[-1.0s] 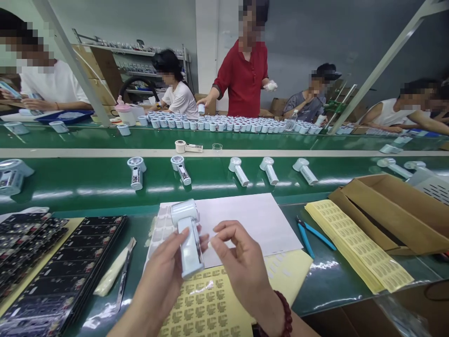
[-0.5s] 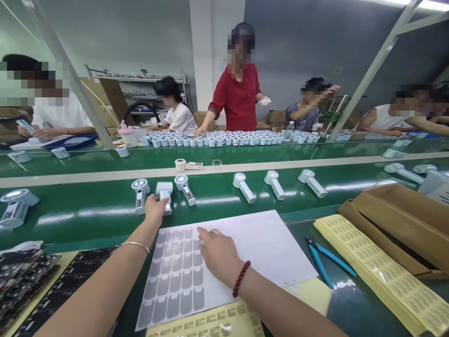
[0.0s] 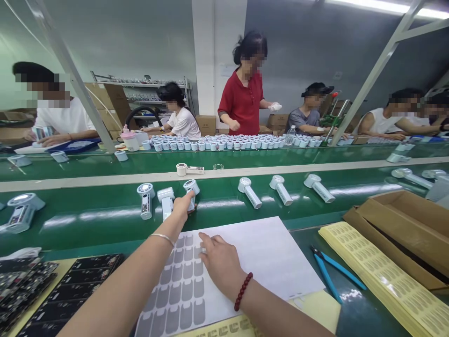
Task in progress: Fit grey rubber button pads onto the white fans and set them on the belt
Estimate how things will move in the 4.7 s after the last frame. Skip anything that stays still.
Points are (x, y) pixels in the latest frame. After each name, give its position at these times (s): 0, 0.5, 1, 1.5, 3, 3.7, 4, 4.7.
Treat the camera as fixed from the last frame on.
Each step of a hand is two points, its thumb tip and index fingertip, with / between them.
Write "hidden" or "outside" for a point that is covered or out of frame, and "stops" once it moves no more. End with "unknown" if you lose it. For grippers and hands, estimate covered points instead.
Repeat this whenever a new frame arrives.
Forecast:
white handheld fan: (191, 194) (160, 287) outside outside outside outside outside (189, 290)
grey rubber pad: hidden (200, 276) outside outside hidden hidden hidden hidden
left hand: (196, 190)/(195, 193) (166, 283)/(175, 272) (184, 302)/(182, 310) (180, 304)/(179, 310) outside/(212, 326) (204, 306)/(211, 305) (190, 299)/(190, 288) (208, 299)/(204, 258)
right hand: (204, 257)/(196, 237) (200, 279)/(209, 249) outside/(195, 335) outside outside outside outside (201, 279)/(207, 289)

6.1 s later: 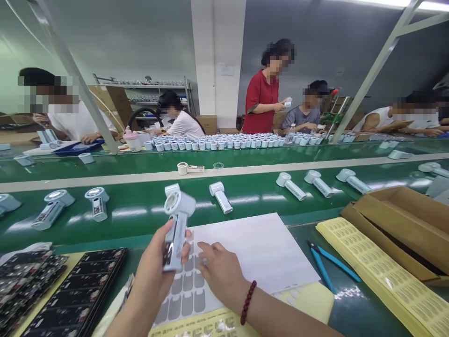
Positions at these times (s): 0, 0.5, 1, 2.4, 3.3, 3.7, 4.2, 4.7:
white handheld fan: (176, 229) outside outside outside (176, 313) (179, 260) (176, 207) (176, 207)
white handheld fan: (97, 202) (97, 202) (97, 202) (97, 202) (97, 202) (97, 202) (97, 202) (140, 192)
grey rubber pad: hidden (194, 263) outside hidden hidden hidden hidden hidden
left hand: (178, 222)/(188, 225) (154, 290)/(162, 281) (171, 290)/(169, 294) (211, 323)/(201, 310) (179, 278)/(190, 267) (186, 246)/(190, 241) (170, 192)/(162, 190) (156, 189)/(154, 191)
right hand: (203, 268)/(195, 246) (197, 259)/(199, 242) outside/(179, 305) (237, 319)/(237, 328) (194, 329)/outside (208, 268)/(207, 271) (213, 285)/(195, 267) (210, 283)/(195, 262)

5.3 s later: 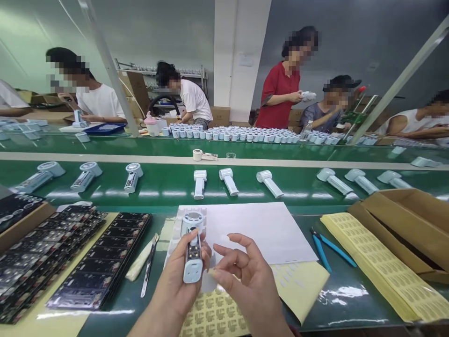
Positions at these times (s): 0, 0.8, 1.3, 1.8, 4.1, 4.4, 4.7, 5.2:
white handheld fan: (193, 245) (187, 263) (200, 262) (209, 267) (200, 177) stops
white handheld fan: (133, 176) (133, 176) (133, 176) (133, 176) (177, 168) (198, 210) (199, 256) (196, 264)
grey rubber pad: (209, 281) (193, 282) hidden hidden hidden hidden hidden hidden
grey rubber pad: hidden hidden hidden hidden hidden (215, 258) (208, 291) (199, 290)
left hand: (197, 234)/(201, 231) (197, 242)/(195, 244) (204, 251)/(206, 250) (217, 270)/(216, 266) (186, 169)/(188, 172) (195, 205)/(206, 207) (203, 242)/(209, 240) (203, 243)/(199, 248)
right hand: (213, 268)/(227, 239) (197, 276)/(212, 247) (223, 265)/(232, 243) (243, 283)/(242, 290) (219, 263)/(209, 243) (220, 251)/(224, 235) (215, 285)/(224, 256) (204, 293)/(211, 260)

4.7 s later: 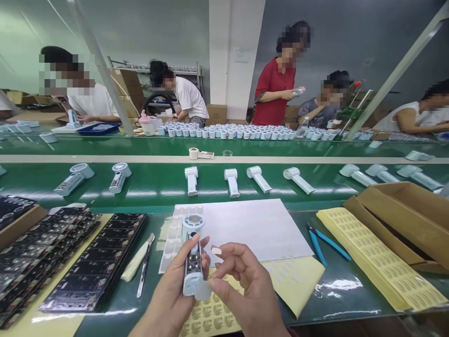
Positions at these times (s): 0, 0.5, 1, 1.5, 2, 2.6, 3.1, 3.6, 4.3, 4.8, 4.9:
white handheld fan: (193, 255) (190, 263) (195, 268) (200, 273) (202, 268) (199, 246) (199, 217) (199, 199) (186, 172) stops
white handheld fan: (119, 177) (119, 177) (119, 177) (119, 177) (119, 177) (119, 177) (119, 177) (119, 177) (119, 177) (149, 154) (158, 147)
grey rubber pad: (202, 289) (193, 289) hidden hidden hidden hidden hidden hidden hidden hidden hidden
left hand: (199, 240)/(204, 238) (198, 242)/(194, 247) unknown
right hand: (209, 283)/(218, 255) (199, 291)/(205, 258) (198, 289)/(212, 248) (242, 285)/(240, 292) (238, 286)/(239, 293) (209, 266)/(208, 271) (195, 257)/(210, 206) (196, 224)/(210, 190) (205, 215)/(200, 200) (203, 212)/(198, 197) (202, 209)/(198, 196)

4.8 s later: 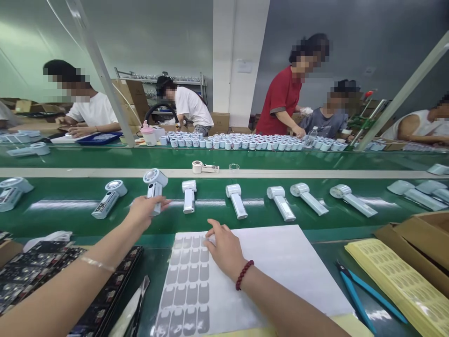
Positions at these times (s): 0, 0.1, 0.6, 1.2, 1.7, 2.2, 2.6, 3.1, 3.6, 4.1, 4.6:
white handheld fan: (154, 198) (156, 198) (175, 323) outside outside outside outside outside (198, 293) (187, 198) (199, 204)
white handheld fan: (109, 198) (109, 198) (109, 198) (109, 198) (109, 198) (109, 198) (109, 198) (109, 198) (109, 198) (109, 198) (151, 195)
right hand: (209, 243)/(204, 223) (208, 239)/(204, 222) outside/(214, 288) outside/(200, 309) outside/(222, 290) outside outside outside (226, 294)/(222, 291) (212, 266)/(206, 241) (212, 258)/(204, 240)

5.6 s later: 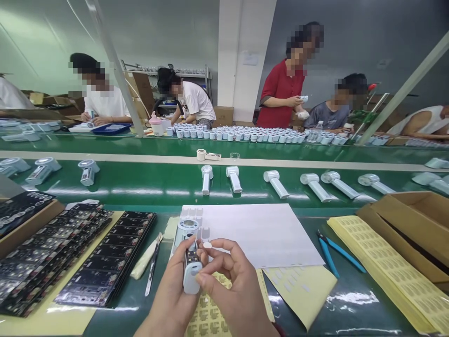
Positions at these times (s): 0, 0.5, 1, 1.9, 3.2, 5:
white handheld fan: (190, 255) (185, 257) (196, 265) (206, 264) (205, 255) (184, 184)
white handheld fan: (88, 172) (88, 172) (88, 172) (88, 172) (88, 172) (118, 151)
left hand: (196, 239)/(196, 240) (194, 243)/(193, 243) (211, 264)/(208, 258) (225, 265)/(215, 258) (200, 240)/(203, 238) (143, 161)/(145, 164)
right hand: (199, 278)/(208, 248) (195, 280)/(204, 250) (239, 271)/(239, 268) (246, 302)/(246, 307) (211, 280)/(212, 285) unknown

